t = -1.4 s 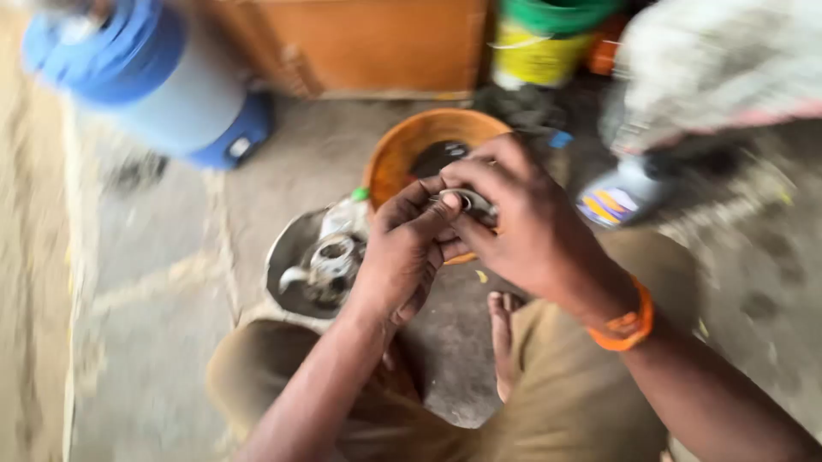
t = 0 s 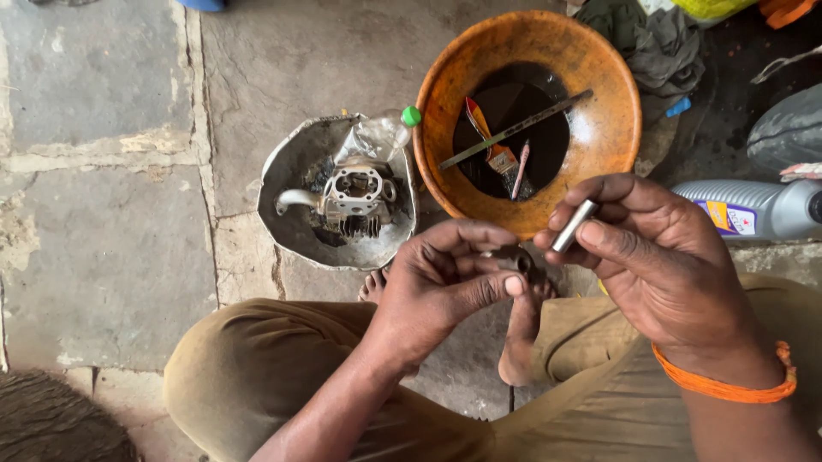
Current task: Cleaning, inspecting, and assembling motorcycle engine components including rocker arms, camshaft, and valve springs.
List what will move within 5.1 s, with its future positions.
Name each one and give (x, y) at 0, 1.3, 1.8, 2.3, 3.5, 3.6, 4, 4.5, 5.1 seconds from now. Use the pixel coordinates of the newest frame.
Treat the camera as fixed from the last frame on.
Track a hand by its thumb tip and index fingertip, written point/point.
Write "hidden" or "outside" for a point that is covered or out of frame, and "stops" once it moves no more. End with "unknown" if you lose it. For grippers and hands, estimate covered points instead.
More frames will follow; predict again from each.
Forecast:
metal rocker arm: (509, 262) (480, 212) (488, 225) (475, 215) (489, 221) (487, 221) (496, 224) (501, 221) (494, 218)
short steel rocker shaft: (573, 226) (564, 213) (559, 212) (553, 212) (529, 213) (524, 215) (513, 226) (522, 219) (513, 219)
left hand: (508, 284)/(508, 240) (488, 228)/(499, 206) (487, 237)/(497, 201) (459, 216)/(486, 183) (484, 247)/(488, 206) (482, 246)/(485, 205) (494, 252)/(496, 215) (494, 246)/(493, 211) (489, 245)/(488, 208)
right hand: (596, 228)/(573, 203) (599, 196)/(560, 195) unknown

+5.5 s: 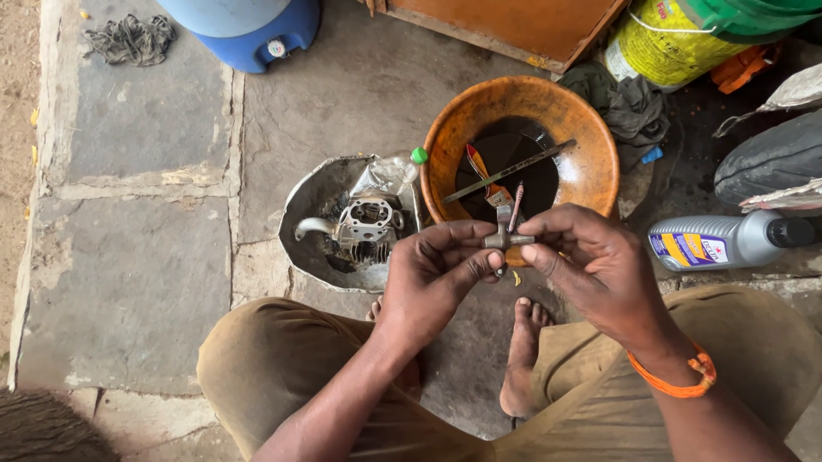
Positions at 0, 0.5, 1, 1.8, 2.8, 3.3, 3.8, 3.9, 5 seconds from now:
metal rocker arm: (500, 239) (508, 244) (508, 240) (483, 228) (507, 243) (503, 240) (504, 247) (505, 246) (516, 258)
short steel rocker shaft: (520, 240) hidden hidden (533, 221) (524, 233) (519, 239) hidden hidden hidden
left hand: (495, 261)/(495, 232) (500, 266)/(500, 238) (498, 262)/(500, 232) (478, 244)/(480, 215) (497, 265)/(500, 238) (486, 245)/(501, 232) (481, 233)/(493, 261) (482, 235)/(492, 261) (498, 253)/(483, 272)
right hand: (531, 254)/(523, 233) (527, 249)/(521, 257) (535, 251)/(527, 260) (558, 230)/(548, 210) (525, 250)/(521, 256) (526, 254)/(521, 231) (529, 249)/(518, 234) (530, 249)/(519, 233) (530, 239)/(520, 257)

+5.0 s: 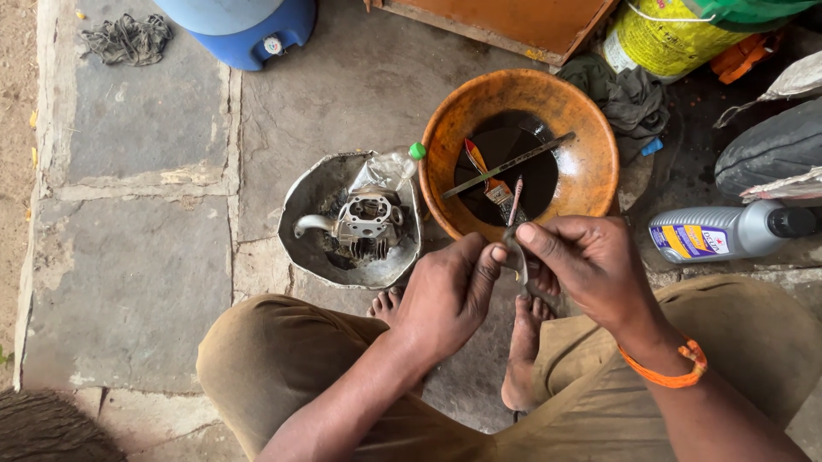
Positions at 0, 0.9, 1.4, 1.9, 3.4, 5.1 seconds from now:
metal rocker arm: (516, 254) (519, 251) (517, 250) (520, 283) (502, 243) (504, 207)
left hand: (497, 249)/(483, 268) (500, 253)/(483, 265) (499, 252)/(480, 261) (495, 271)/(489, 257) (473, 225)/(484, 214) (401, 135)/(398, 120)
right hand: (530, 234)/(520, 253) (537, 233)/(523, 256) (522, 288)/(519, 253) (534, 316)/(520, 275) (530, 255)/(521, 232) (689, 73)/(700, 72)

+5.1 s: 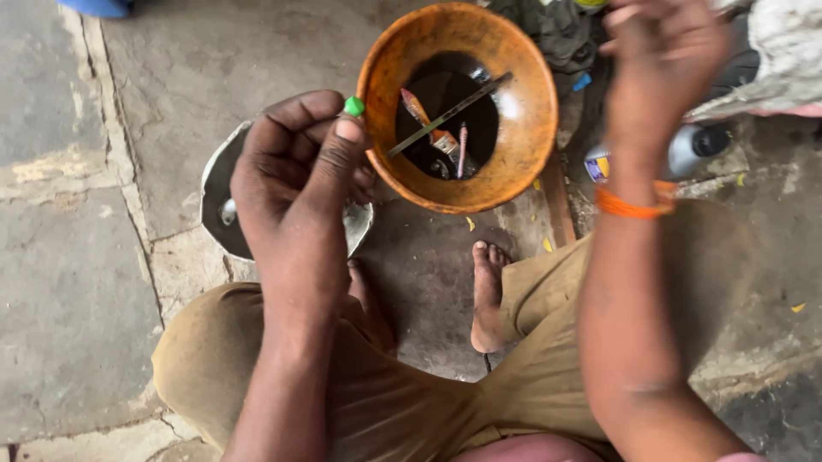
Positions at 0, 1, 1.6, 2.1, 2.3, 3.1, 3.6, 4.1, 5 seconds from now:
steel camshaft with bearings: hidden hidden hidden (806, 326) (721, 295) (556, 273) (554, 279) (525, 278) (496, 247)
right hand: (623, 7)/(635, 5) (692, 338)/(695, 327) (622, 317)/(626, 307) outside (804, 315)/(768, 293) (582, 294)/(587, 225) (610, 286)/(560, 249) (555, 306)/(576, 252) (569, 232)/(523, 240)

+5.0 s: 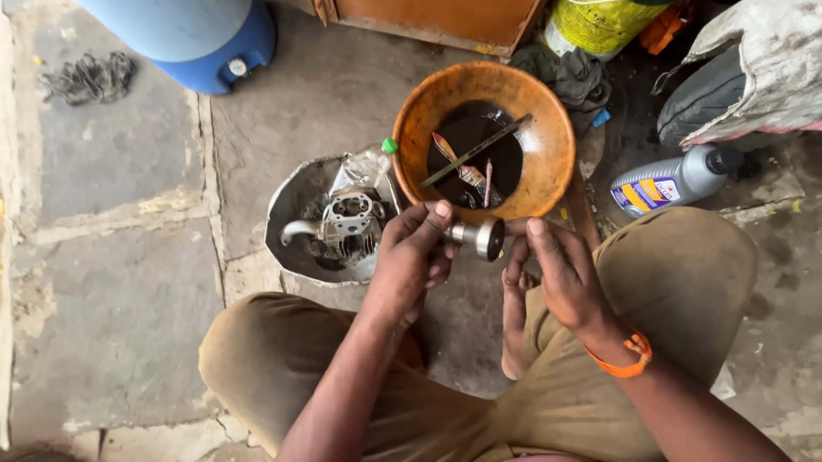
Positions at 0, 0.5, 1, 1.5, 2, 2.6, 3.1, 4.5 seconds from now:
steel camshaft with bearings: (470, 235) (456, 242) (450, 188) (440, 173) (439, 154) (450, 157) (493, 174) (493, 170)
left hand: (443, 207)/(453, 223) (432, 207)/(445, 235) (430, 168)/(429, 171) (410, 148)/(422, 169) (438, 160)/(430, 147) (461, 169)/(444, 139) (414, 141)/(380, 100) (412, 145)/(388, 112)
right hand: (536, 227)/(502, 238) (477, 274)/(467, 228) (482, 196)/(465, 182) (481, 140)/(460, 163) (459, 185)/(454, 142) (460, 151)/(456, 134) (500, 173)/(505, 171) (495, 168)/(495, 158)

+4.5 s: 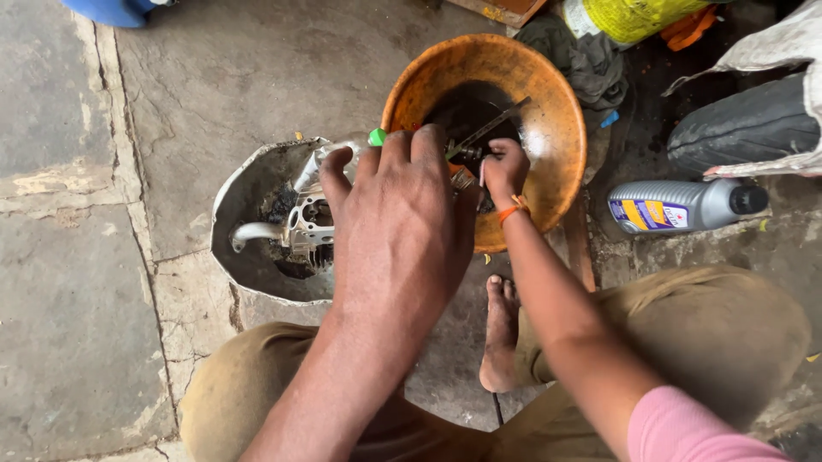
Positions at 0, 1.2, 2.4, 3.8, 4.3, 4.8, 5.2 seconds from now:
steel camshaft with bearings: (489, 157) (466, 104) stops
orange plastic basin: (483, 141) (483, 141) (478, 107) (489, 84) stops
left hand: (462, 193)/(427, 142) (327, 198)/(307, 154) (440, 197)/(442, 195) unknown
right hand: (492, 155)/(492, 143) (807, 415)/(816, 409) (661, 393)/(664, 386) (625, 377)/(630, 361) (618, 365)/(619, 356) (594, 340)/(611, 338) (599, 343)/(605, 342)

